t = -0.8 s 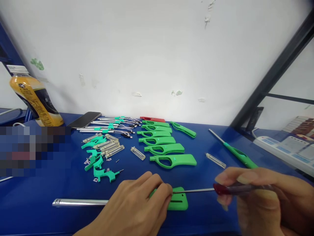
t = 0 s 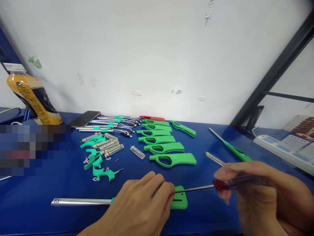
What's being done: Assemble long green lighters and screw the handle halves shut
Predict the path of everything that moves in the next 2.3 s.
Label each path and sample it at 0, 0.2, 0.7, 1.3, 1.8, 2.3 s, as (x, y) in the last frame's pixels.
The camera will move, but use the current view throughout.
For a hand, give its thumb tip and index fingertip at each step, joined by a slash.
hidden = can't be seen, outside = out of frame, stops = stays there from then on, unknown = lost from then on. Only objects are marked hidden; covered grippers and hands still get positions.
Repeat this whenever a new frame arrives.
red-handled screwdriver: (222, 185) (217, 183) (205, 180) (197, 177) (196, 175) (195, 174)
left hand: (167, 193)/(170, 199) (173, 191)/(176, 198) (181, 193)/(183, 199) (170, 199)/(175, 191) (168, 201)/(175, 190) (168, 202)/(176, 191)

